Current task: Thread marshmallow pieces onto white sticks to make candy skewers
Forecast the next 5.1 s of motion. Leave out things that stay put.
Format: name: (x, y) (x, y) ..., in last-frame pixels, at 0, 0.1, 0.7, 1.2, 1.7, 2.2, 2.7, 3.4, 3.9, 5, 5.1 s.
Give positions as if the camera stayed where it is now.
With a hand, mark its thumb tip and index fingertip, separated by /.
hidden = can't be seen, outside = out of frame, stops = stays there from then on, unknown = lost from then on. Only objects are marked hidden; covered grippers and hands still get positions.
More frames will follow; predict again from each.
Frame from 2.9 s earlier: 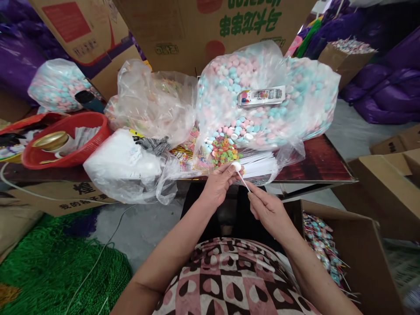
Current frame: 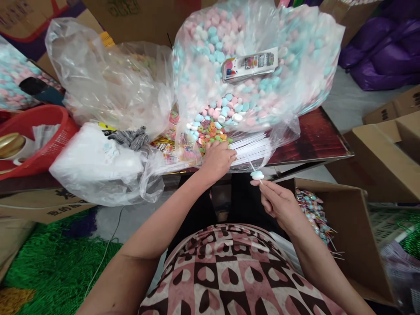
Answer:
white skewer stick: (257, 175) (256, 175) (244, 174) (239, 175) (240, 170) (242, 153) (238, 158) (242, 162) (237, 146) (240, 138) (239, 140)
blue and white marshmallow: (257, 175) (257, 176) (244, 174) (239, 176) (241, 170) (243, 158) (239, 163) (242, 167) (239, 151) (238, 134) (237, 136)
gummy candy ring: hidden hidden (230, 148) (226, 153) (234, 152) (242, 151) (238, 156) (241, 160) (237, 144) (238, 129) (236, 131)
pink and white marshmallow: hidden hidden hidden hidden hidden hidden hidden (196, 133) (202, 132) (226, 148) (225, 150)
left hand: (235, 156)/(234, 159) (234, 157)/(233, 161) (229, 146)/(226, 147) (228, 152)/(224, 151) (238, 163)/(242, 164) (198, 139)/(199, 141) (202, 142)/(202, 144) (196, 132)/(196, 132) (203, 130)/(200, 132) (226, 149)/(227, 140) (226, 151)/(229, 142)
right hand: (259, 184)/(250, 182) (259, 184)/(250, 182) (248, 184)/(237, 182) (241, 184)/(233, 183) (238, 173)/(234, 178) (241, 166)/(236, 170) (237, 169)/(233, 173) (240, 173)/(234, 176) (234, 159)/(231, 162) (228, 147)/(232, 150) (226, 148)/(231, 151)

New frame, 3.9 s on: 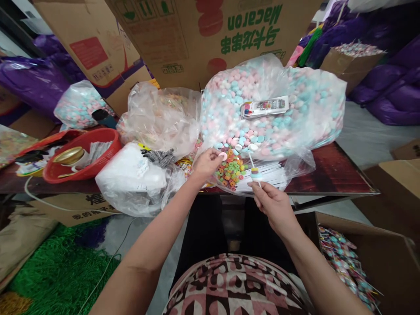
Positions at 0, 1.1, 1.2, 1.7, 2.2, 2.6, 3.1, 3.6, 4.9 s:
white skewer stick: (255, 172) (257, 166) (256, 168) (256, 170) (251, 193) (250, 195) (247, 194) (250, 187) (261, 185)
blue and white marshmallow: (256, 177) (256, 163) (255, 164) (256, 167) (252, 195) (252, 197) (247, 196) (251, 190) (262, 190)
gummy candy ring: (255, 171) (256, 158) (254, 159) (251, 175) (248, 188) (247, 191) (245, 190) (248, 184) (260, 182)
pink and white marshmallow: (222, 157) (244, 173) (244, 175) (236, 173) (241, 172) (239, 174) (243, 179) (245, 178) (258, 177)
left hand: (224, 155)/(220, 157) (245, 174)/(245, 167) (244, 176)/(247, 168) (241, 172)/(240, 168) (240, 170)/(242, 165) (240, 176)/(242, 169) (242, 179)/(247, 173) (235, 170)/(239, 163) (229, 165)/(230, 167)
right hand: (252, 184)/(248, 187) (246, 173)/(250, 176) (245, 173)/(248, 176) (253, 179)/(247, 177) (254, 205)/(246, 202) (253, 207)/(244, 206) (248, 203)/(241, 204) (249, 198)/(243, 201) (264, 195)/(260, 199)

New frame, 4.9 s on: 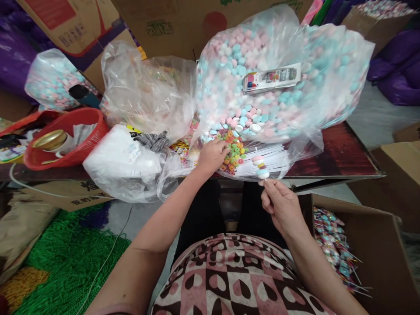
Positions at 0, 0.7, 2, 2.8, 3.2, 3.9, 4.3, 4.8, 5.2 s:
white skewer stick: (262, 169) (243, 168) (256, 164) (257, 167) (263, 157) (252, 149) (255, 150) (254, 149) (251, 151)
blue and white marshmallow: (263, 174) (246, 173) (258, 171) (258, 174) (264, 163) (253, 153) (256, 155) (256, 154) (252, 155)
gummy candy ring: (261, 166) (242, 167) (257, 164) (257, 167) (263, 156) (251, 147) (254, 148) (254, 147) (250, 149)
pink and white marshmallow: (259, 161) (239, 161) (255, 158) (255, 161) (261, 150) (248, 140) (253, 142) (253, 141) (249, 142)
left hand: (228, 148)/(229, 150) (232, 150)/(229, 151) (218, 140)/(221, 139) (212, 134)/(210, 134) (214, 135)/(215, 136) (240, 160)/(242, 154) (240, 160)/(243, 154) (244, 164)/(246, 159) (247, 165)/(241, 162)
right hand: (265, 180)/(260, 184) (248, 179)/(243, 182) (258, 177)/(253, 183) (260, 179)/(253, 183) (255, 170)/(258, 179) (246, 161)/(249, 163) (249, 164)/(249, 165) (248, 163)/(253, 166) (249, 165)/(249, 166)

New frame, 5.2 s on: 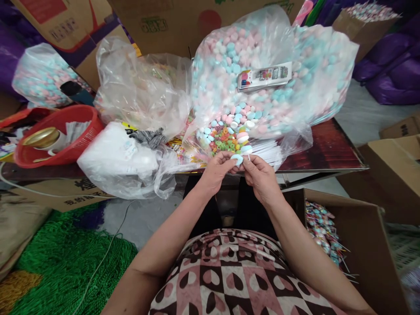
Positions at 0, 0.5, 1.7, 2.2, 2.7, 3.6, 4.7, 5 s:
white skewer stick: (245, 145) (251, 147) (242, 174) (244, 176) (242, 173) (240, 176) (239, 175) (272, 155)
blue and white marshmallow: (246, 150) (253, 154) (246, 180) (248, 180) (246, 179) (241, 181) (240, 182) (272, 165)
gummy candy ring: (244, 144) (251, 148) (242, 174) (244, 174) (243, 173) hidden hidden hidden
pink and white marshmallow: (243, 137) (249, 141) (238, 168) (241, 170) (240, 169) (239, 170) (240, 170) (270, 152)
blue and white marshmallow: (237, 159) (234, 158) (232, 155) (235, 159) (235, 158) (233, 159) (236, 157) (269, 138)
left hand: (241, 159)/(236, 157) (235, 157)/(235, 154) (235, 155)/(231, 150) (240, 160)/(236, 155) (233, 148)/(234, 149) (243, 151)/(241, 152) (245, 151)/(245, 158) (228, 145)/(235, 140)
right hand: (243, 158)/(244, 160) (251, 162)/(244, 163) (249, 187)/(241, 188) (250, 186)/(242, 188) (246, 184)/(239, 187) (241, 187)/(235, 188) (238, 192)/(233, 198) (274, 180)/(263, 183)

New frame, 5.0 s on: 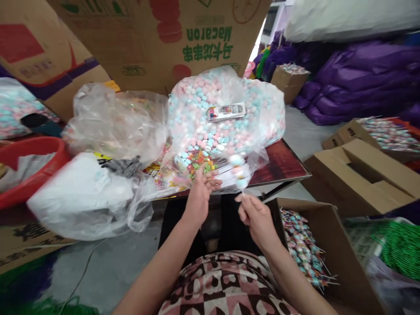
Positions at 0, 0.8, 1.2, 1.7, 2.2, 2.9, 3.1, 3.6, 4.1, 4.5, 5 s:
white skewer stick: (240, 174) (277, 159) (278, 162) stops
blue and white marshmallow: (241, 183) (277, 158) stops
pink and white marshmallow: (238, 171) (276, 153) stops
blue and white marshmallow: (236, 160) (273, 147) stops
white skewer stick: hidden hidden hidden hidden (220, 175) (213, 197) (216, 188) (253, 185) (245, 206) (244, 204) (242, 206)
left hand: (203, 169)/(210, 164) (209, 183)/(211, 180) (207, 185)/(210, 183) (206, 186)/(209, 183) (207, 183)/(210, 177) (198, 181)/(199, 187) (194, 179)/(194, 187) (212, 174)/(217, 174) (184, 158)/(187, 154) (184, 153)/(188, 150) (192, 153)/(195, 149)
right hand: (245, 196)/(238, 200) (270, 168)/(266, 161) (231, 176)/(231, 177) (231, 174)/(230, 175) (226, 177)/(221, 177) (222, 203)/(217, 199) (244, 200)/(235, 187) (249, 180)/(243, 182) (242, 191)/(235, 194) (241, 196)/(234, 198) (239, 197)/(232, 200)

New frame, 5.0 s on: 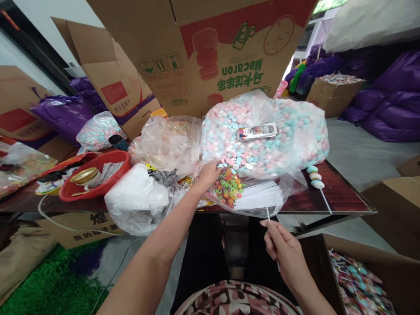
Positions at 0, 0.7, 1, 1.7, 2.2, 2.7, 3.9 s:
white skewer stick: (272, 232) (252, 188) (257, 186) (257, 194) (261, 191) (251, 233) (251, 235)
blue and white marshmallow: hidden (228, 178) (238, 190) (237, 192) (238, 192) (230, 192) (234, 196)
left hand: (221, 168)/(223, 165) (229, 178)/(226, 174) (239, 188)/(239, 184) (234, 187)/(237, 186) (241, 194)/(244, 190) (231, 188)/(233, 191) (236, 197)/(238, 191)
right hand: (268, 221)/(261, 222) (247, 189)/(245, 190) (239, 183)/(240, 184) (240, 191)/(242, 192) (240, 192)/(244, 192) (239, 211)/(234, 215) (237, 220)/(230, 227)

